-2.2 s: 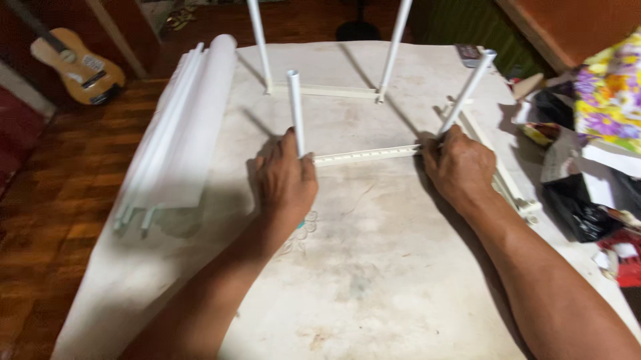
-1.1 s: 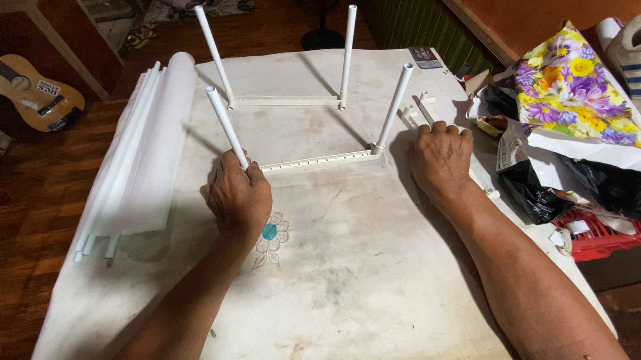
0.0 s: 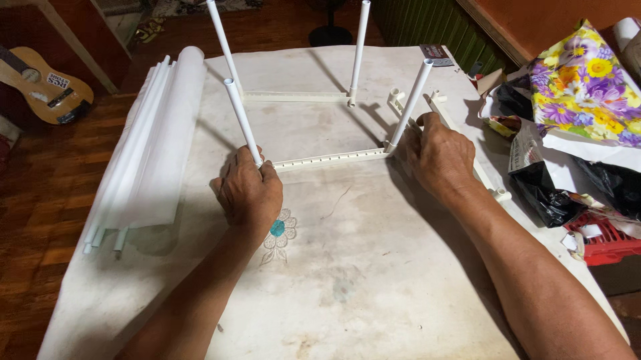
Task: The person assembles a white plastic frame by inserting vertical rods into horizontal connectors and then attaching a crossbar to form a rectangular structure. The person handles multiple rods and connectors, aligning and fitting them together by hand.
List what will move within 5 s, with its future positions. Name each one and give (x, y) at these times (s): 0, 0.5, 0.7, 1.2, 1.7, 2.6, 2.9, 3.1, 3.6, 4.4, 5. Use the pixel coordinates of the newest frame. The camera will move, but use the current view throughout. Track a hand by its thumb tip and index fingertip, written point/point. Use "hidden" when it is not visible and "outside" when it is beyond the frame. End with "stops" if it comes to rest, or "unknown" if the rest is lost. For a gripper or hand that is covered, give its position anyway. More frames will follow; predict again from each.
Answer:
white plastic crossbar connector: (433, 145) (434, 140) (435, 139) (432, 140) (436, 143) (435, 139) (438, 133) (441, 127) (441, 131) (475, 99) (442, 93)
right hand: (411, 134)/(423, 132) (408, 133)/(421, 131) (411, 122)/(422, 132) (412, 132)/(421, 113) (415, 128)/(424, 133) (419, 118)/(420, 127) (419, 112)/(420, 115) (424, 108)/(426, 106) (423, 119)/(430, 119) (477, 77)/(478, 75) (421, 113)/(438, 125)

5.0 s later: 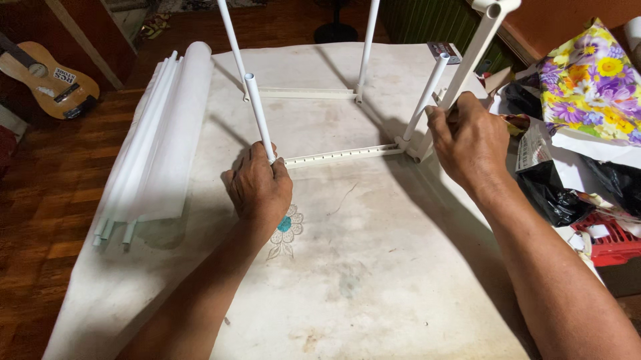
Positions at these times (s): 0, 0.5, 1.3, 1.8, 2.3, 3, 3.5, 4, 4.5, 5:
white plastic crossbar connector: (454, 90) (490, 85) (389, 12) (383, 20) (373, 31) (364, 40) (366, 43) (367, 49) (361, 54) (366, 50)
white slotted connector with two upright rods: (338, 155) (338, 160) (349, 159) (347, 160) (346, 160) (344, 161) (343, 160) (344, 159) (346, 159) (352, 163)
left hand: (279, 163)/(272, 150) (286, 159)/(276, 159) (286, 157)/(279, 165) (287, 159)/(280, 162) (288, 160)/(282, 162) (289, 161)/(282, 164) (287, 161)/(280, 163) (287, 161)/(280, 163) (290, 162)/(284, 158) (292, 161)/(287, 160)
right hand: (431, 110)/(447, 123) (457, 90)/(460, 96) outside/(366, 21) outside/(362, 29) (358, 11)/(347, 39) (350, 18)/(338, 48) (345, 23)/(344, 50) (343, 31)/(342, 57) (340, 34)/(339, 60) (335, 34)/(340, 54)

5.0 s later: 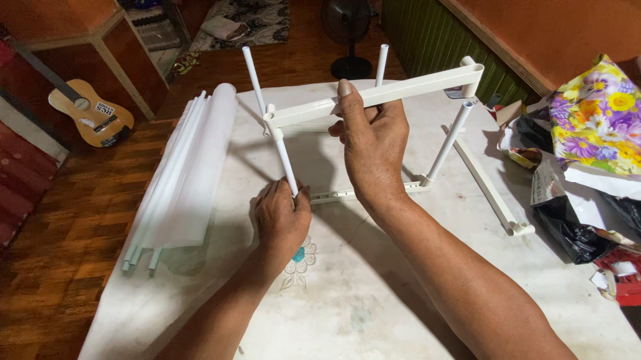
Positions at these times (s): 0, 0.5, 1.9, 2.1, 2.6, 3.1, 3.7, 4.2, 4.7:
white plastic crossbar connector: (373, 96) (373, 99) (372, 103) (371, 106) (369, 114) (364, 111) (363, 120) (362, 123) (358, 122)
white slotted connector with two upright rods: (363, 193) (362, 191) (360, 189) (357, 192) (356, 190) (350, 190) (345, 190) (348, 192) (350, 195)
left hand: (306, 191)/(300, 190) (306, 192)/(300, 189) (316, 175)/(281, 152) (295, 150)/(279, 136) (284, 132)/(268, 111) (272, 126)/(283, 117) (283, 127)/(289, 120) (280, 126)/(284, 119) (281, 131)/(279, 119)
right hand: (344, 84)/(349, 99) (347, 89)/(351, 99) (351, 93)/(349, 105) (352, 94)/(347, 107) (352, 102)/(342, 121) (348, 101)/(332, 130) (441, 64)/(458, 84) (452, 83)/(466, 106) (447, 79)/(451, 98)

